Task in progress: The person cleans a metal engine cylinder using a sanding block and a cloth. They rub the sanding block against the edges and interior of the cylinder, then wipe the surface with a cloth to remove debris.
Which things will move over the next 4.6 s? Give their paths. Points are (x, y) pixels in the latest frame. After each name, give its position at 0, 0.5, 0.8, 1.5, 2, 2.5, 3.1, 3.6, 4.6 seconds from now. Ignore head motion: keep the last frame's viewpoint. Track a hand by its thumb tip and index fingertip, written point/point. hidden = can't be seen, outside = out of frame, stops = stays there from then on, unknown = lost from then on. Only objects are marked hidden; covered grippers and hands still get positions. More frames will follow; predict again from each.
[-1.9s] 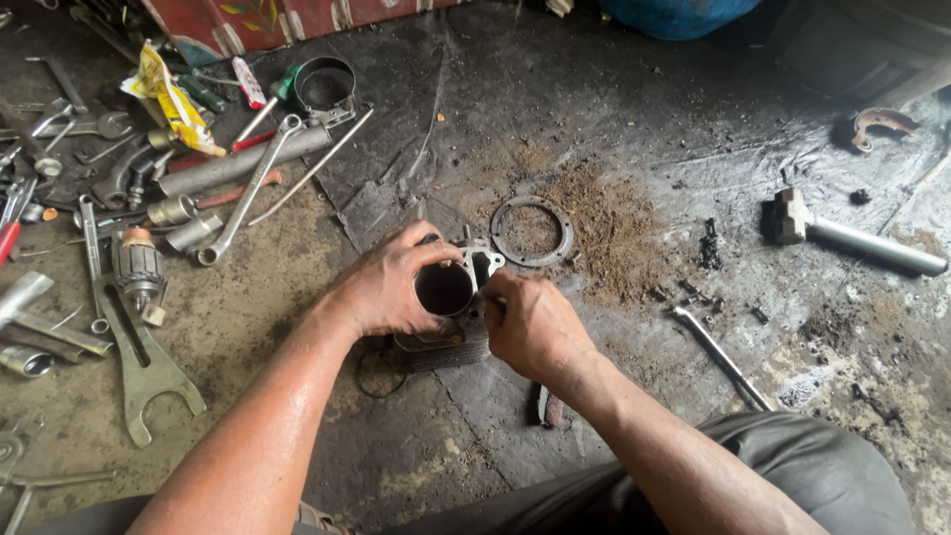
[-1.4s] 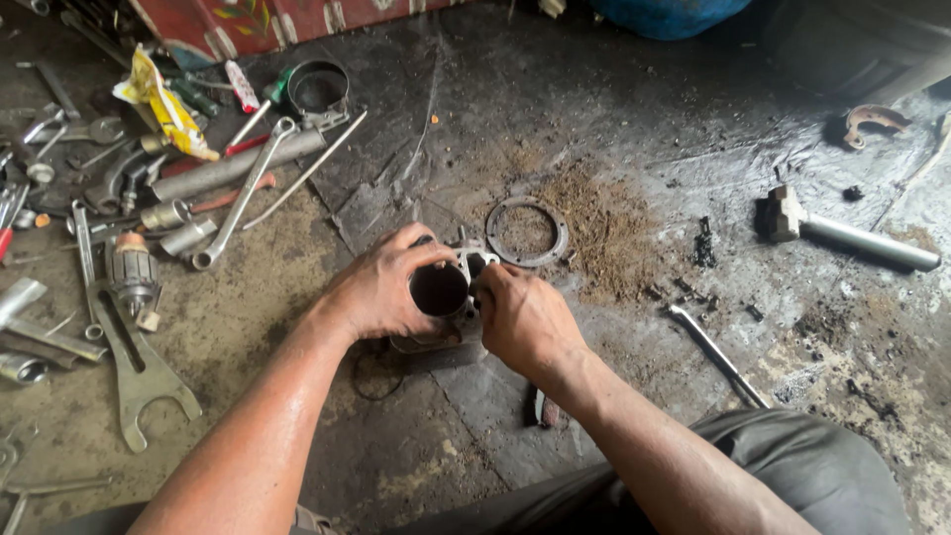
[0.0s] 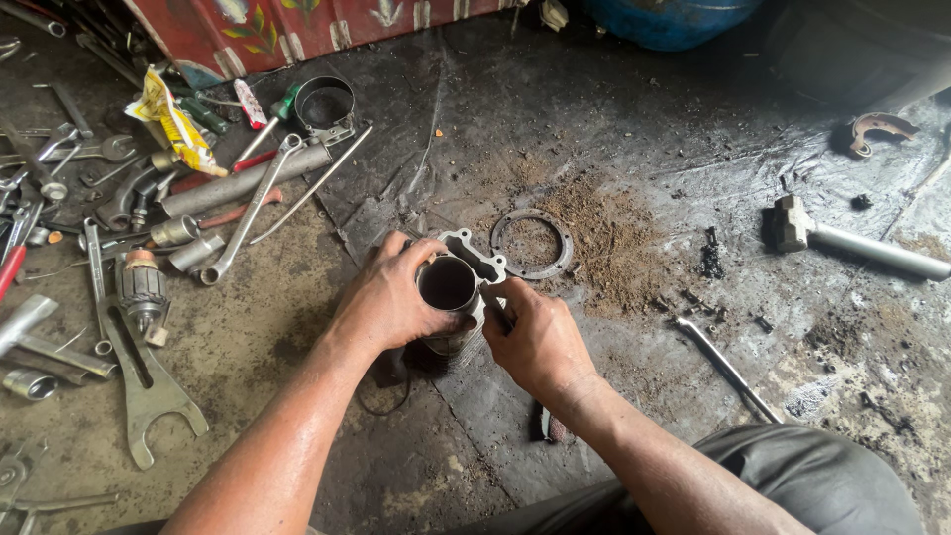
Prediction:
flat grey sanding block: (498, 311) (496, 310) (496, 311) (495, 306) (449, 415) stops
dark cloth with tan patch: (389, 363) (390, 362) (389, 362) (391, 360) (394, 292) (559, 200) (495, 312) (558, 262) (490, 283)
left hand: (470, 324)/(440, 247) (471, 324)/(441, 245) (470, 325)/(442, 246) (465, 323)/(442, 242) (445, 269)/(424, 237) (446, 194)/(416, 158) (433, 283)/(458, 258) (434, 270)/(451, 249) (432, 268)/(446, 255)
right hand: (490, 316)/(490, 289) (498, 316)/(490, 293) (493, 313)/(487, 289) (492, 306)/(486, 285) (482, 390)/(483, 358) (602, 204)/(578, 185) (499, 338)/(500, 257) (607, 242)/(599, 210) (480, 293)/(472, 262)

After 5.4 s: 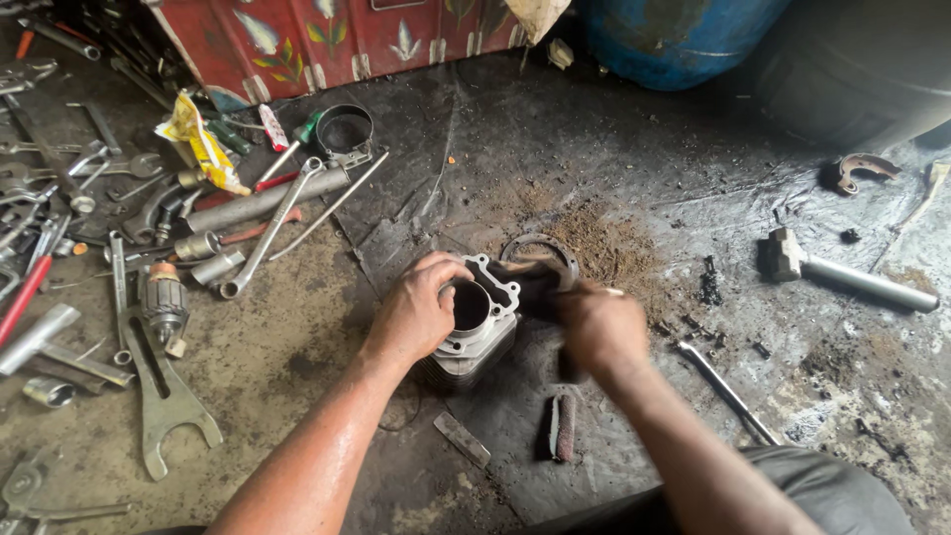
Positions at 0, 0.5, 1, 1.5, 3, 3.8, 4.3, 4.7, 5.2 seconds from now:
finned metal engine cylinder: (470, 320) (470, 320) (468, 319) (469, 316) (472, 321) (456, 346) (456, 345) (465, 333) (470, 332)
dark cloth with tan patch: (547, 294) (548, 287) (518, 303) (522, 307) (560, 270) (506, 312) (519, 286) (542, 297) (521, 308)
left hand: (451, 291)/(463, 283) (452, 291)/(465, 282) (452, 292)/(462, 284) (451, 291)/(464, 281) (487, 358)/(466, 284) (438, 391)/(461, 279) (477, 378)/(416, 280) (461, 368)/(448, 278) (471, 365)/(465, 287)
right hand: (576, 319)/(566, 313) (548, 298)/(532, 273) (517, 337)/(487, 333) (504, 375)/(484, 355) (580, 245)/(581, 232) (512, 345)/(487, 315) (528, 320)/(508, 272) (547, 289)/(532, 262) (537, 321)/(514, 329)

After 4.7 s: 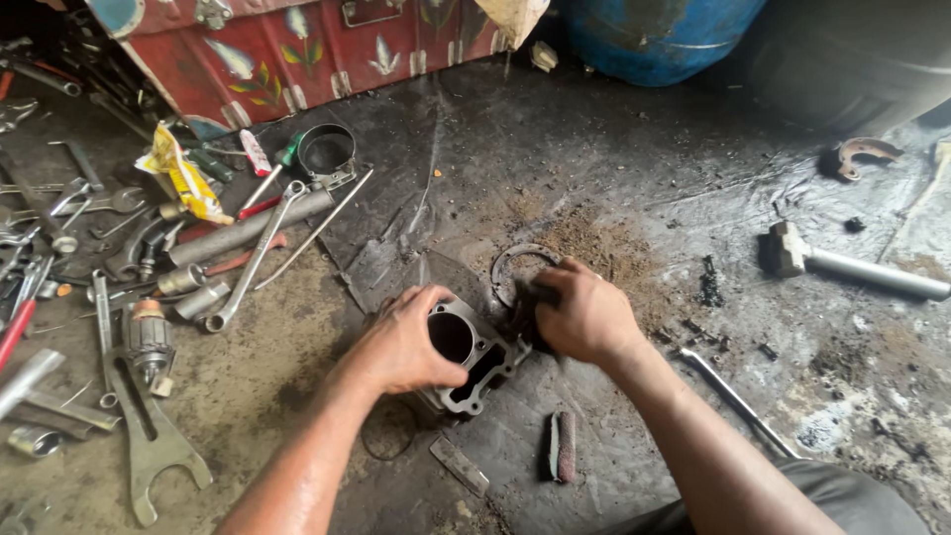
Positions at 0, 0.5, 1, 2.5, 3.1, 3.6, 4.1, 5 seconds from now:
finned metal engine cylinder: (458, 351) (463, 349) (463, 331) (453, 322) stops
flat grey sanding block: (459, 465) (459, 465) (459, 465) (501, 346) stops
dark cloth with tan patch: (535, 309) (515, 321) (573, 318) stops
left hand: (460, 384)/(443, 292) (470, 381)/(460, 301) (456, 379)/(463, 299) (455, 389)/(482, 280) stops
right hand: (542, 298)/(527, 271) (536, 331)/(514, 340) (518, 467)/(516, 437) (512, 340)/(508, 346) (518, 347)/(508, 342) (515, 341)/(503, 334) (510, 341)/(507, 341) (524, 343)/(503, 330)

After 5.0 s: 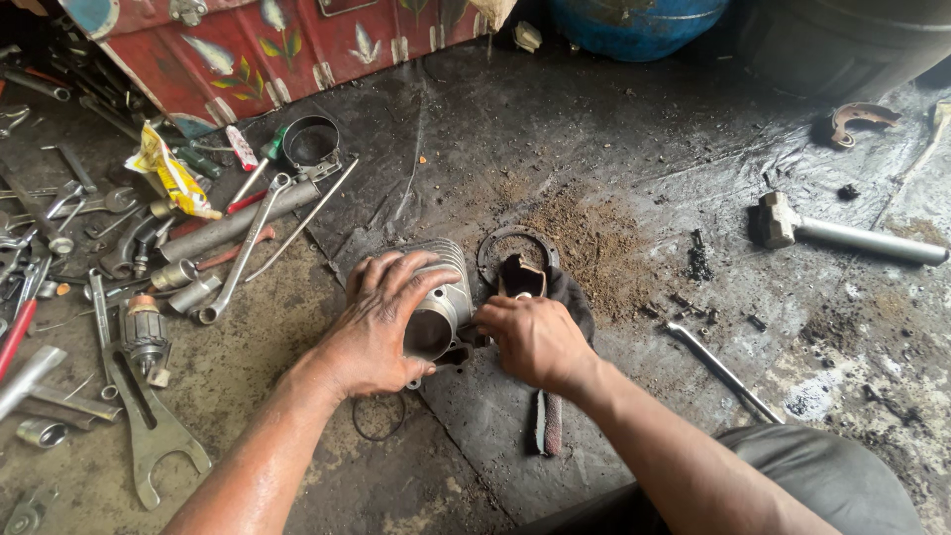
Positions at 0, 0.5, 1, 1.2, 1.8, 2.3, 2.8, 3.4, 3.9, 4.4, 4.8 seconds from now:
dark cloth with tan patch: (548, 297) (548, 297) (547, 318) (549, 304) stops
left hand: (426, 376)/(455, 271) (427, 378)/(455, 269) (436, 398)/(452, 262) (436, 389)/(445, 254) (425, 384)/(452, 257) (428, 382)/(450, 257) (427, 380)/(451, 256) (425, 379)/(448, 256) (428, 379)/(446, 248) (426, 377)/(448, 248) (424, 369)/(444, 252)
right hand: (498, 326)/(477, 314) (501, 324)/(492, 326) (552, 328)/(592, 317) (530, 321)/(501, 311) (481, 334)/(477, 337) (497, 329)/(472, 321) (499, 320)/(470, 316) (472, 343)/(467, 337) (483, 327)/(482, 327) (477, 329)/(482, 334) (467, 340)/(473, 347)

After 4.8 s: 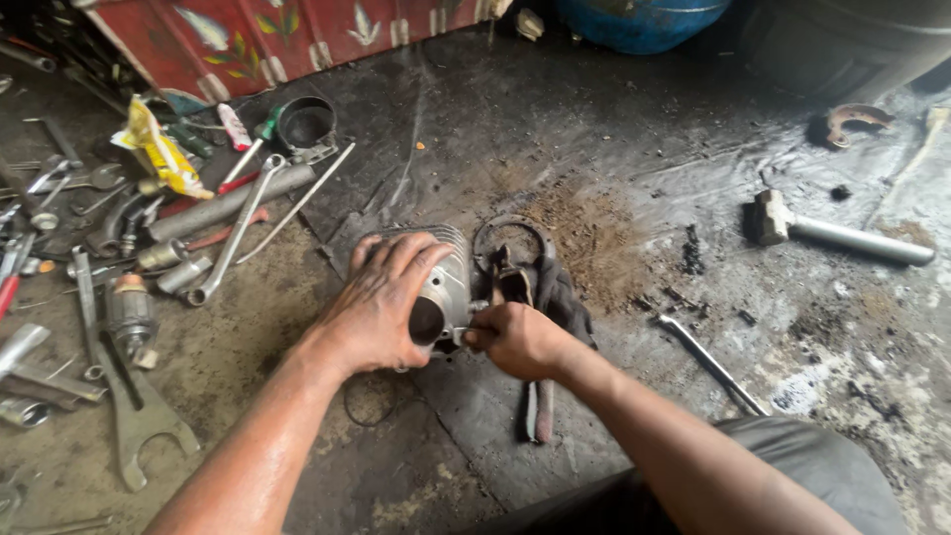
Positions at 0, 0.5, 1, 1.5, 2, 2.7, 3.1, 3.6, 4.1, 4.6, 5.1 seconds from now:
flat grey sanding block: (464, 334) (455, 328) (460, 332) (463, 328) (489, 371) (480, 323) (472, 329) (473, 329) (472, 328) (471, 330) (459, 346)
right hand: (466, 334)/(472, 341) (471, 345)/(460, 324) (487, 340)/(469, 319) (473, 325)/(478, 324) (482, 370)/(482, 367) (488, 327)/(483, 314) (486, 329)/(484, 323) (477, 322)/(489, 323) (483, 323)/(485, 324) (480, 330)/(479, 335) (475, 339)/(471, 340)

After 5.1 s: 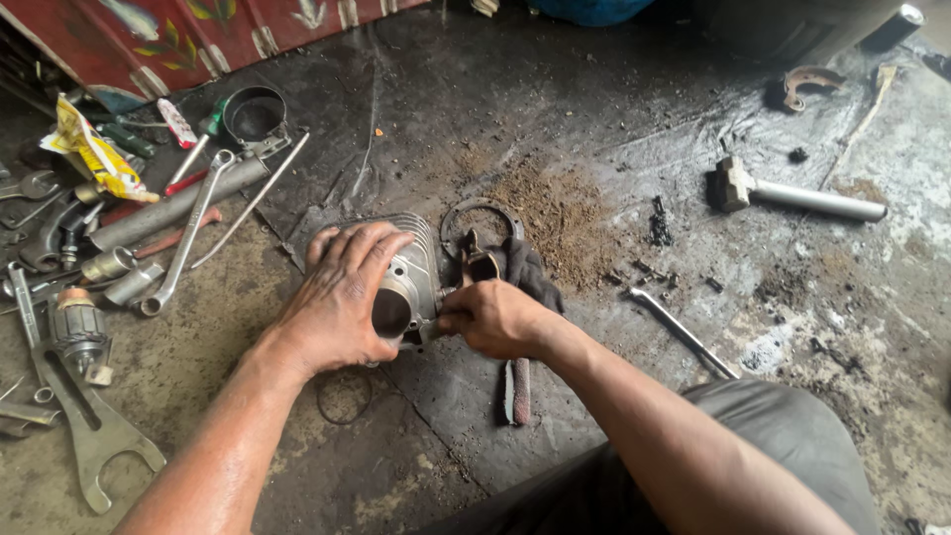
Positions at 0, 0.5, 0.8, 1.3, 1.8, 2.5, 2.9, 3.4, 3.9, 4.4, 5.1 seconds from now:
flat grey sanding block: (432, 327) (458, 295) (449, 300) (446, 300) (445, 302) (445, 308) (442, 307) (443, 311) (443, 310) (439, 316) (441, 319)
right hand: (448, 319)/(445, 320) (482, 309)/(475, 302) (457, 309)/(457, 305) (451, 304)/(453, 299) (461, 307)/(455, 306) (452, 306)/(458, 307) (450, 303)/(454, 302) (452, 305)/(458, 306) (449, 306)/(456, 305) (442, 312)/(454, 324) (444, 311)/(452, 325)

